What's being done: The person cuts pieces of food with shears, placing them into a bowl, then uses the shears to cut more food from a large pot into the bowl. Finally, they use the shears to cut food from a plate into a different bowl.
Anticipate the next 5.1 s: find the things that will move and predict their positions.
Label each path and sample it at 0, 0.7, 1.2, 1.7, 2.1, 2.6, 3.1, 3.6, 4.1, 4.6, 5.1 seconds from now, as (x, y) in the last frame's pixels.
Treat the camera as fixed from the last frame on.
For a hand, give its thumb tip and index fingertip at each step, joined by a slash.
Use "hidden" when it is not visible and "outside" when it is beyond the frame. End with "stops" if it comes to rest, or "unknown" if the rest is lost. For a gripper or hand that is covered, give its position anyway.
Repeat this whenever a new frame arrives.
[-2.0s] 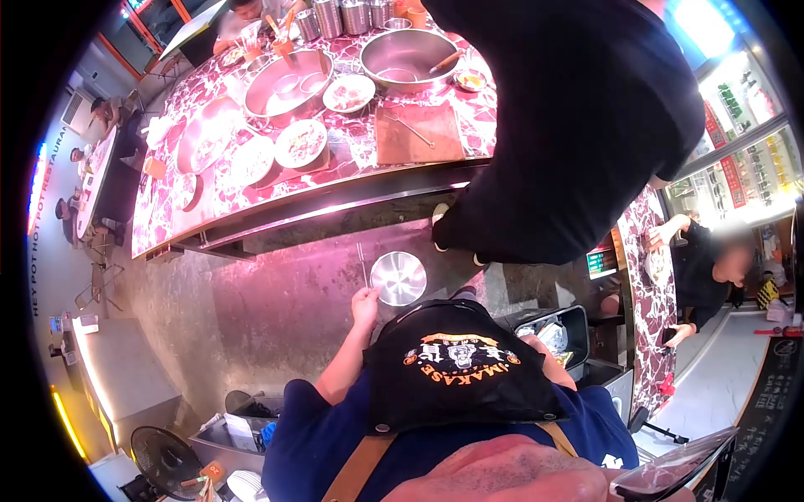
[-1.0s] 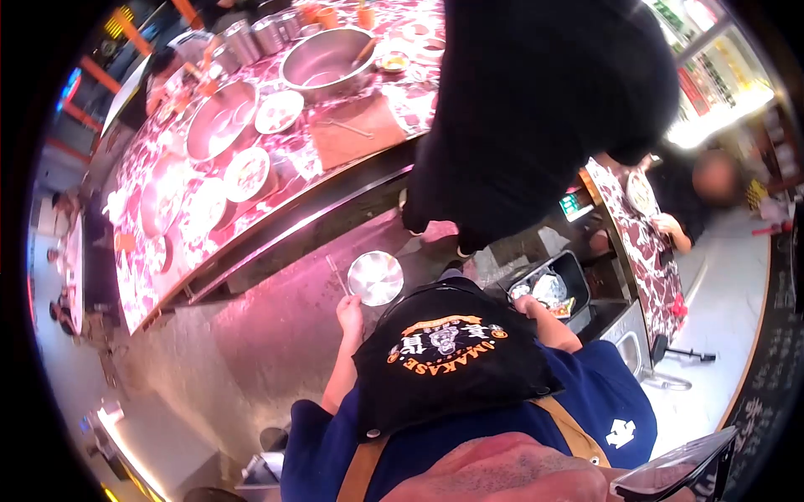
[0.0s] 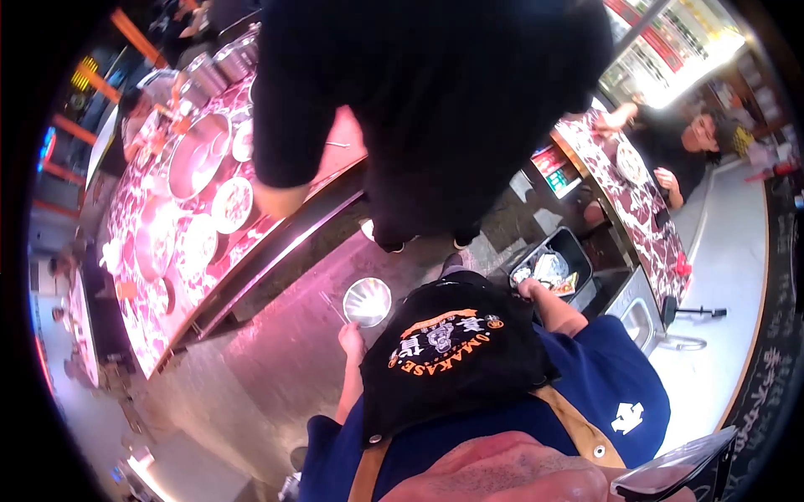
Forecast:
small steel bowl: (367, 301) (396, 300) (453, 286) (453, 228) (439, 140) (462, 73) stops
thin metal tongs: (334, 309) (363, 317) (394, 290) (434, 254) (414, 158) (429, 75) (413, 69) (415, 56) (421, 52) stops
black-handled kitchen shears: (516, 282) (501, 137) (458, 66) (459, 64) (466, 53) (436, 39) (446, 46) stops
left hand: (356, 320)/(358, 326) (393, 322)/(397, 327) (469, 300)/(468, 306) (468, 249)/(468, 253) (437, 159)/(440, 162) (451, 81)/(451, 85) (413, 72)/(408, 72) (417, 60)/(416, 59) (424, 53)/(422, 55) stops
right hand: (513, 292)/(515, 300) (502, 150)/(503, 136) (470, 72)/(470, 59) (470, 66)/(465, 55) (479, 54)/(469, 44) (446, 41)/(438, 40) (460, 47)/(448, 41) (462, 43)/(449, 39) (458, 48)/(449, 37) stops

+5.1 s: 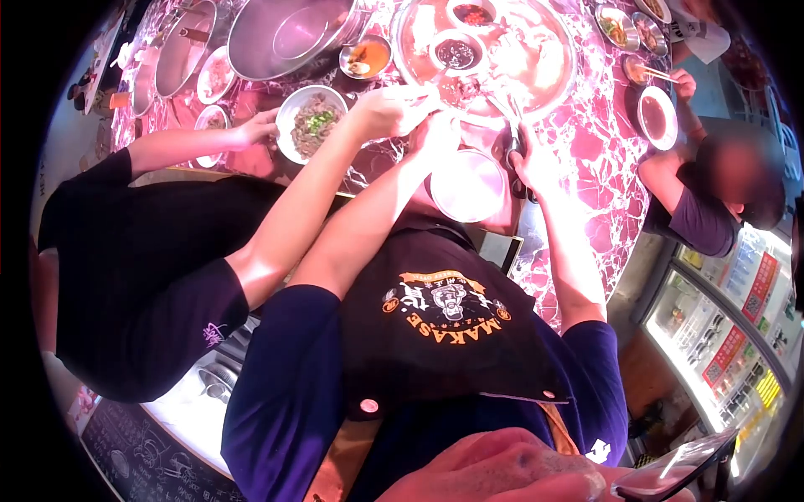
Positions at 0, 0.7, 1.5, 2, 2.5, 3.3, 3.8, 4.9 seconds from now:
thin metal tongs: (457, 108) (456, 110) (446, 114) (438, 135) (433, 199) (424, 201) (434, 192) (433, 197)
black-handled kitchen shears: (515, 136) (528, 141) (519, 131) (553, 167) (496, 213) (501, 235) stops
small piece of cooked meat: (465, 90) (465, 90) (465, 90) (461, 132) (457, 179) stops
left hand: (456, 122)/(458, 116) (450, 115)/(454, 110) (436, 126)/(445, 120) (426, 149)/(433, 142) (404, 211)/(423, 199) (403, 209)/(410, 201) (413, 204)/(422, 196) (418, 202)/(425, 195)
right hand: (514, 153)/(526, 123) (538, 161)/(540, 132) (530, 154)/(529, 121) (559, 189)/(558, 156) (507, 244)/(509, 213) (504, 259)/(512, 232) (505, 267)/(513, 236) (501, 274)/(516, 244)

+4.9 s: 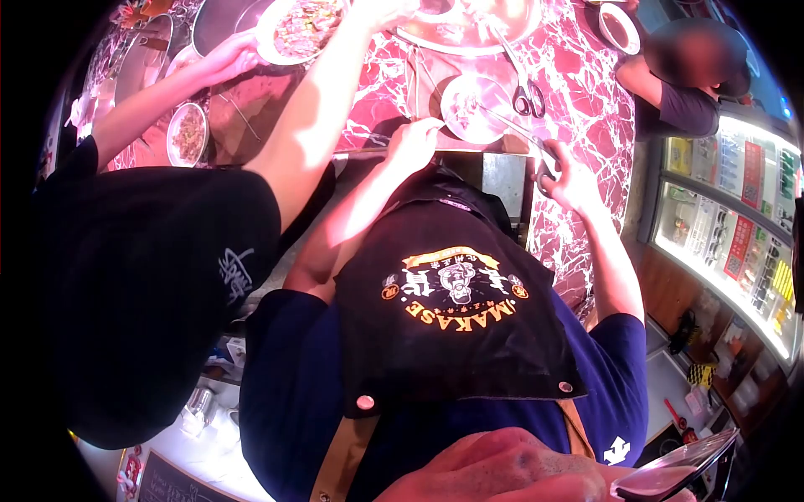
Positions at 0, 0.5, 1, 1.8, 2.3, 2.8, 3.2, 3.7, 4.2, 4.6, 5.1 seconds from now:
thin metal tongs: (450, 120) (448, 122) (433, 115) (430, 69) (427, 65) (422, 70) (418, 71) (419, 69) (417, 69) (413, 74) (412, 78)
black-handled kitchen shears: (530, 139) (529, 151) (531, 112) (552, 25) outside outside outside outside outside outside outside
left hand: (437, 128)/(440, 122) (434, 132)/(436, 127) (423, 124)/(420, 121) (450, 93)/(443, 90) (436, 90)/(426, 97) (429, 94)/(420, 100) (422, 95)/(413, 99) (422, 94)/(414, 99) (418, 94)/(415, 100) (416, 97)/(409, 103) (412, 104)/(408, 110)
right hand: (541, 176)/(545, 144) (542, 179)/(537, 144) (548, 145)/(546, 113) (568, 45)/(560, 26) outside outside outside outside outside outside outside

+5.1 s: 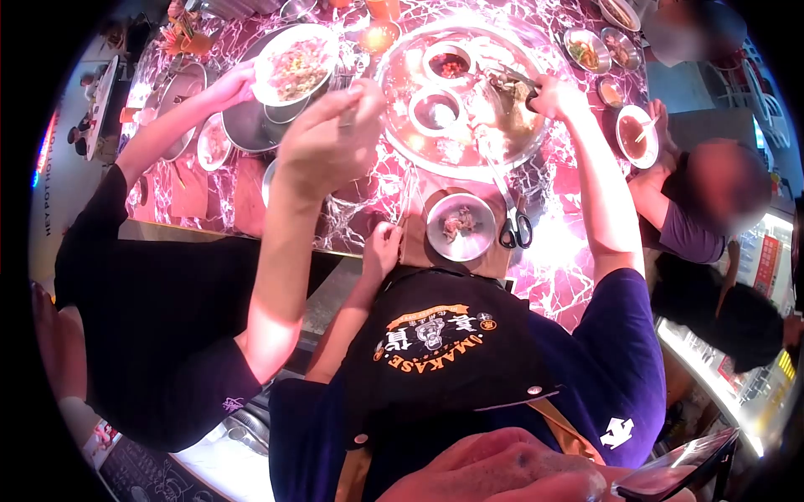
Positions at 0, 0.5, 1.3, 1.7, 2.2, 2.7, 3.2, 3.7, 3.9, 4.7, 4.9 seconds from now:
thin metal tongs: (403, 201) (420, 165) (490, 94) (494, 85) (482, 81) (483, 77) (479, 72) (471, 79) (472, 83) (467, 127) (462, 134)
black-handled kitchen shears: (525, 84) (533, 87) (551, 95) (538, 96) (549, 75) (539, 65) (538, 85) (524, 91) (524, 93) (544, 122) (543, 137)
large chunk of cooked meat: hidden (497, 95) (497, 95) (493, 91) (488, 86) (492, 79) (489, 97) stops
left hand: (399, 229)/(396, 231) (420, 177)/(420, 170) (490, 105)/(493, 100) (484, 103)/(481, 103) (478, 106)/(472, 103) (490, 96)/(495, 94) (474, 71)/(476, 68) (462, 75)/(463, 69) (463, 84)/(464, 78) (451, 140)/(455, 136) (446, 147)/(449, 141)
right hand: (538, 101)/(539, 84) (544, 109)/(549, 93) (569, 115)/(564, 96) (555, 108)/(548, 95) (567, 92)/(562, 76) (559, 82)/(556, 67) (555, 102)/(552, 87) (534, 108)/(528, 92) (534, 109)/(530, 93) (558, 141)/(553, 122) (560, 162)/(557, 143)

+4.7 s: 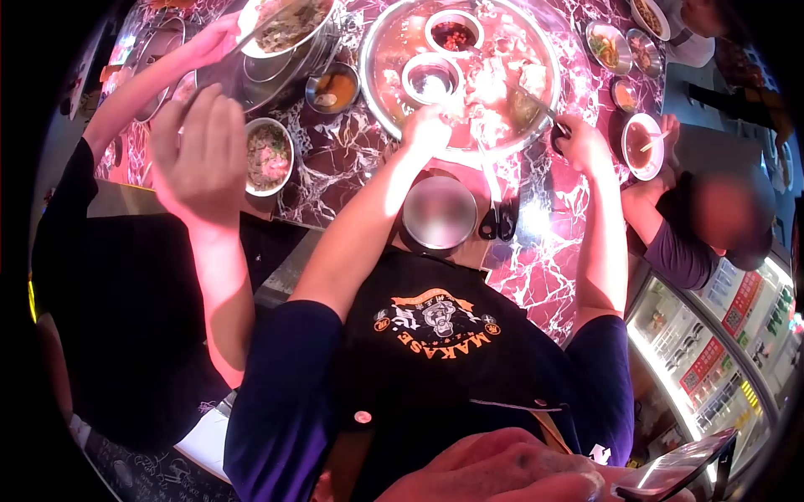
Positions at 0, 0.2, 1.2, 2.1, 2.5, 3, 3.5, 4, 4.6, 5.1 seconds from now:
thin metal tongs: (462, 107) (455, 114) (464, 111) (446, 136) (444, 133) (444, 131) (451, 127) (450, 124) (446, 135) (439, 143)
black-handled kitchen shears: (549, 115) (546, 133) (559, 133) (522, 148) (536, 161) (506, 157) (505, 159) (512, 163) (529, 160) (526, 175)
left hand: (442, 119)/(447, 114) (435, 126)/(440, 120) (446, 122)/(451, 116) (430, 143)/(435, 134) (427, 143)/(434, 133) (427, 151)/(424, 148) (436, 134)/(441, 130) (436, 135)/(442, 133) (430, 148)/(435, 141) (424, 154)/(431, 146)
right hand: (561, 140)/(559, 118) (560, 164)/(560, 142) (578, 162)/(574, 146) (529, 163)/(522, 154) (542, 178)/(540, 163) (514, 170)/(515, 169) (516, 180)/(512, 165) (521, 193)/(524, 172) (532, 184)/(539, 168) (533, 211)/(540, 184)

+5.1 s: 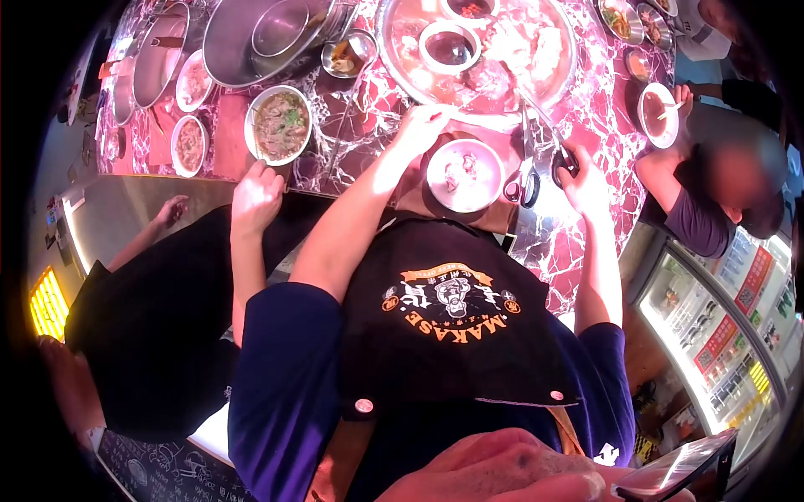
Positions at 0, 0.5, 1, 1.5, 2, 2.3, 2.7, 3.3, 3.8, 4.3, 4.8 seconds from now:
thin metal tongs: (462, 105) (458, 113) (470, 117) (444, 116) (466, 92) (467, 103) (468, 104) (462, 92) (463, 92) (461, 99) (465, 107)
black-handled kitchen shears: (553, 134) (543, 142) (540, 132) (560, 136) (534, 122) (550, 136) (526, 128) (536, 125) (515, 123) stops
left hand: (447, 116)/(455, 109) (435, 129)/(445, 119) (455, 140)/(461, 125) (427, 124)/(431, 117) (453, 101)/(456, 99) (452, 111)/(455, 107) (453, 111)/(458, 107) (450, 102)/(456, 96) (454, 103)/(460, 96) (450, 108)/(458, 100) (453, 116)/(460, 109)
right hand: (561, 170)/(567, 143) (553, 175)/(559, 148) (550, 168)/(558, 139) (566, 165)/(574, 144) (550, 151)/(549, 125) (558, 165)/(561, 131) (530, 156)/(538, 120) (549, 160)/(546, 129) (531, 156)/(527, 127) (530, 144)/(529, 114) (536, 146)/(531, 118)

